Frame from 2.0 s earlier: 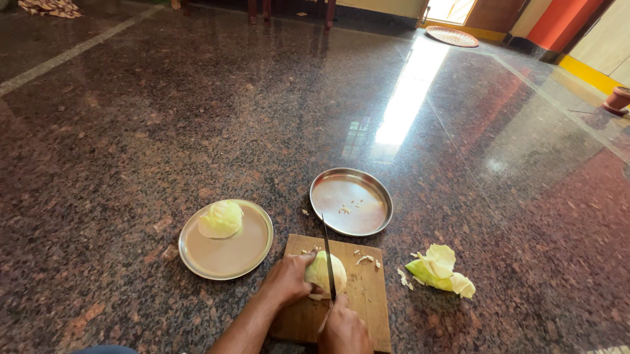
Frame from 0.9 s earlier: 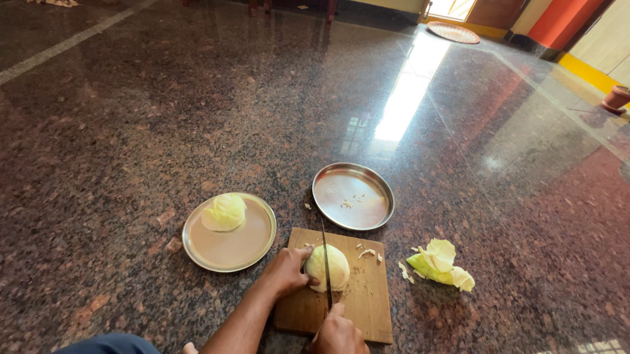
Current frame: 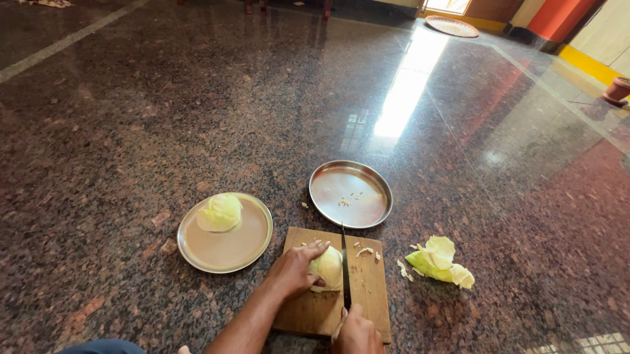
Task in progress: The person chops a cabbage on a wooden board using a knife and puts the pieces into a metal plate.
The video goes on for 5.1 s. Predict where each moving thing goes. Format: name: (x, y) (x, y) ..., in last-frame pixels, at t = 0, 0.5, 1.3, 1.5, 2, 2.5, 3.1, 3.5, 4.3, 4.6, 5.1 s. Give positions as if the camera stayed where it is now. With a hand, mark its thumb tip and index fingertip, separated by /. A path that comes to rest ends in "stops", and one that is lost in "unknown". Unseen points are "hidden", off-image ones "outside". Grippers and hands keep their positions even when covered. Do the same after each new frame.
black kitchen knife: (346, 285) (345, 286) (342, 276) (340, 277) (345, 270) stops
pale cabbage half: (326, 267) (326, 268) (326, 264) (327, 264) (325, 264) (326, 264) (326, 264) (326, 264) (323, 260) (273, 233) (238, 243)
left hand: (323, 286)/(327, 241) (320, 282)/(326, 240) (317, 276)/(326, 240) (317, 280)/(325, 240) (320, 281)/(323, 238) (321, 280)/(323, 238) (320, 281)/(322, 239) (320, 280)/(322, 238) (320, 287)/(327, 238) (271, 258)/(278, 212) (234, 261)/(239, 223)
right hand: (343, 311)/(352, 318) (344, 309)/(353, 315) (337, 301)/(346, 303) (336, 302)/(344, 304) (342, 292)/(349, 298) (342, 294)/(347, 298) (342, 299)/(348, 300) (342, 294)/(346, 301) (341, 303)/(346, 305) (340, 300)/(347, 304) (339, 295)/(346, 296)

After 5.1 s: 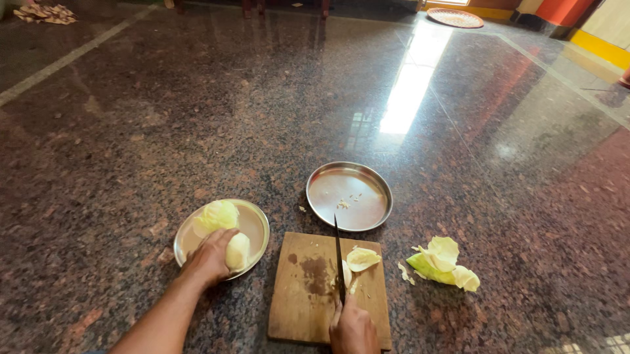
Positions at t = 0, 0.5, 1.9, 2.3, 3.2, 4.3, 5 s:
black kitchen knife: (341, 277) (345, 284) (290, 277) (290, 277) (290, 277) (304, 276) (368, 254)
small bunch of cabbage leaf pieces: (362, 259) (362, 259) (344, 261) (338, 265) (306, 254) (298, 244) (328, 284)
left hand: (231, 270)/(235, 230) (322, 264)/(329, 284) (339, 270)/(333, 270) (347, 267)/(334, 265) (307, 249)/(306, 246) (304, 235)/(308, 234) (328, 285)/(326, 269)
right hand: (338, 302)/(346, 302) (349, 311)/(348, 295) (361, 265)/(366, 254) (353, 286)/(353, 268) (347, 286)/(350, 280) (289, 298)/(298, 302) (371, 287)/(373, 290)

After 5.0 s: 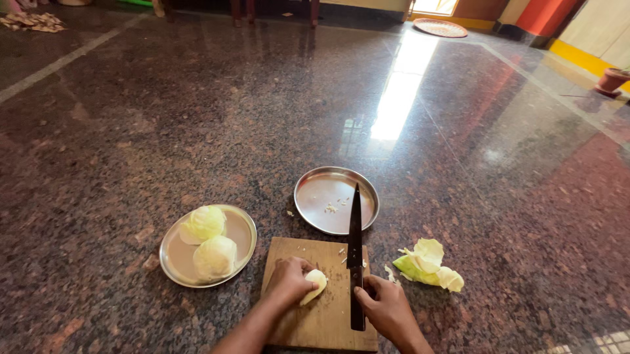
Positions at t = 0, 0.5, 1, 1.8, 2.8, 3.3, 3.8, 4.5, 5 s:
black kitchen knife: (355, 256) (355, 260) (350, 264) (357, 265) (334, 288) (339, 303) (334, 288) (335, 300) (330, 287)
small bunch of cabbage leaf pieces: (314, 285) (322, 285) (320, 278) (318, 278) (322, 279) stops
left hand: (317, 288)/(315, 272) (312, 288)/(322, 265) (320, 288)/(323, 266) (317, 288)/(330, 262) (321, 286)/(320, 271) (322, 285)/(321, 273) (321, 284)/(321, 272) (316, 280)/(317, 274) (315, 279)/(317, 276)
right hand: (358, 288)/(361, 291) (357, 286)/(356, 291) (360, 286)/(355, 289) (357, 283)/(355, 285) (335, 320)/(342, 317) (342, 333)/(350, 334) (330, 331)/(344, 314) (336, 335)/(341, 332) (328, 324)/(336, 315)

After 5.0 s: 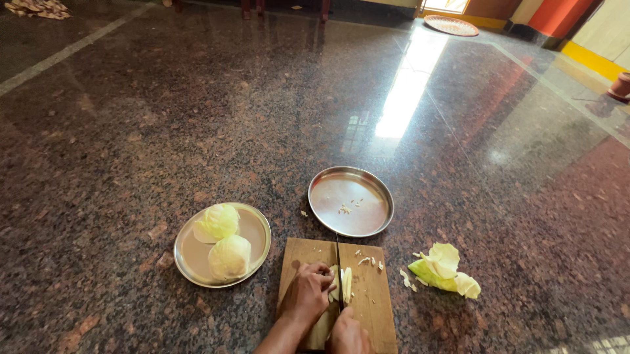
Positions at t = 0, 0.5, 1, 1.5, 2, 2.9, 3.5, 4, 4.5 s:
black kitchen knife: (341, 290) (341, 293) (344, 316) (342, 302) (341, 296) (335, 293) (337, 291) (337, 298) (338, 300)
right hand: (340, 329)/(347, 319) (343, 329)/(349, 320) (345, 342)/(352, 339) (340, 340)/(346, 335) (339, 335)/(348, 324) (334, 320)/(343, 321) (338, 326)/(342, 322) (332, 340)/(343, 333) (335, 341)/(345, 335)

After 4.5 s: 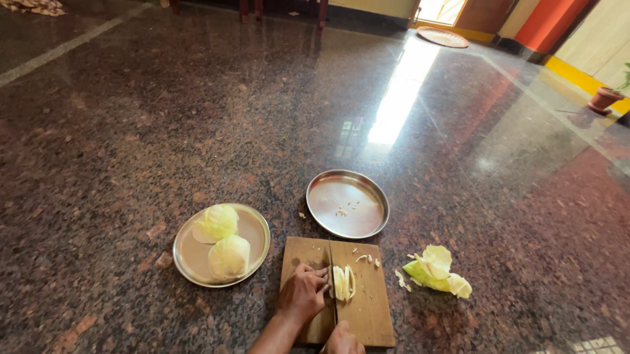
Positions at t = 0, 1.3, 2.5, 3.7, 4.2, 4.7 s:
black kitchen knife: (335, 300) (376, 277) (345, 274) (341, 281) (333, 288) (331, 288)
small bunch of cabbage leaf pieces: (343, 282) (348, 275) (327, 272) (328, 279) (327, 276) (326, 273)
left hand: (326, 286)/(320, 278) (345, 281)/(358, 273) (333, 279)/(316, 258) (329, 299)/(334, 264) (327, 288)/(333, 271) (329, 289)/(329, 278)
right hand: (332, 340)/(341, 334) (371, 297)/(377, 310) (345, 296)/(350, 301) (336, 302)/(339, 311) (327, 310)/(331, 316) (324, 314)/(329, 317)

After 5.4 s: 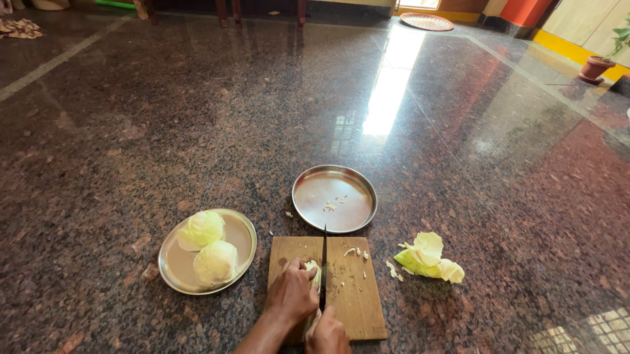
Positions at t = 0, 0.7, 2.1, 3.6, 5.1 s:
black kitchen knife: (323, 286) (321, 290) (347, 270) (360, 260) (339, 277)
small bunch of cabbage leaf pieces: (313, 273) (311, 273) (322, 276) stops
left hand: (313, 287)/(315, 270) (314, 288)/(315, 273) (318, 287)/(309, 259) (322, 292)/(329, 266) (321, 288)/(324, 270)
right hand: (315, 313)/(324, 317) (313, 322)/(325, 322) (342, 290)/(343, 297) (357, 286)/(356, 289) (343, 303)/(352, 305)

